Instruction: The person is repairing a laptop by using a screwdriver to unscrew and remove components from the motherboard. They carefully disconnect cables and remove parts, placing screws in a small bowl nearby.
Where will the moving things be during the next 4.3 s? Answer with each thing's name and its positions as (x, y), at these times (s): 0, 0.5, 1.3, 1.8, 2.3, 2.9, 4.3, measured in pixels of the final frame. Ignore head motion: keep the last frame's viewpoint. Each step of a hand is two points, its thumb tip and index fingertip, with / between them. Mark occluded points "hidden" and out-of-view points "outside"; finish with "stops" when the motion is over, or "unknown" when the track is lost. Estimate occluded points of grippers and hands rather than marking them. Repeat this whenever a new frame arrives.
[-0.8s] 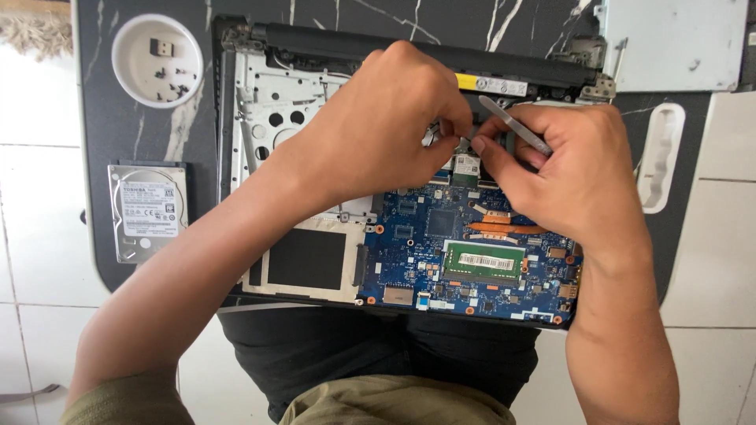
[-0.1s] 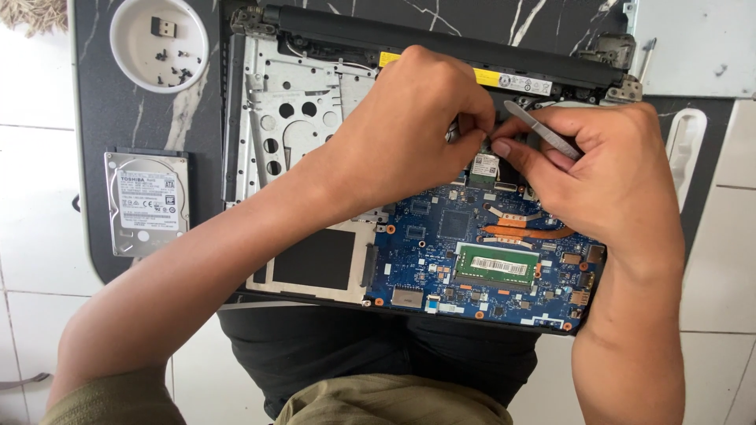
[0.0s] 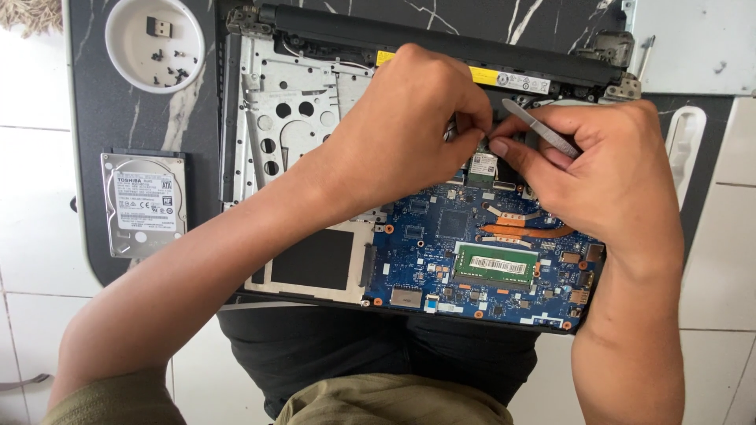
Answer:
metal tweezers: (541, 129) (538, 130) (538, 130) (550, 127) (619, 97) (591, 119) (566, 127)
left hand: (462, 124)/(474, 141) (471, 121)/(464, 147) (461, 118)/(460, 146) (470, 119)/(462, 144) (444, 123)/(449, 145) (441, 125)/(453, 150) (470, 137)/(475, 159)
right hand: (492, 142)/(500, 140) (487, 141)/(498, 141) (489, 140)/(496, 136) (494, 140)/(500, 139) (573, 111)/(547, 127) (553, 129)/(535, 144) (550, 143)/(512, 155)

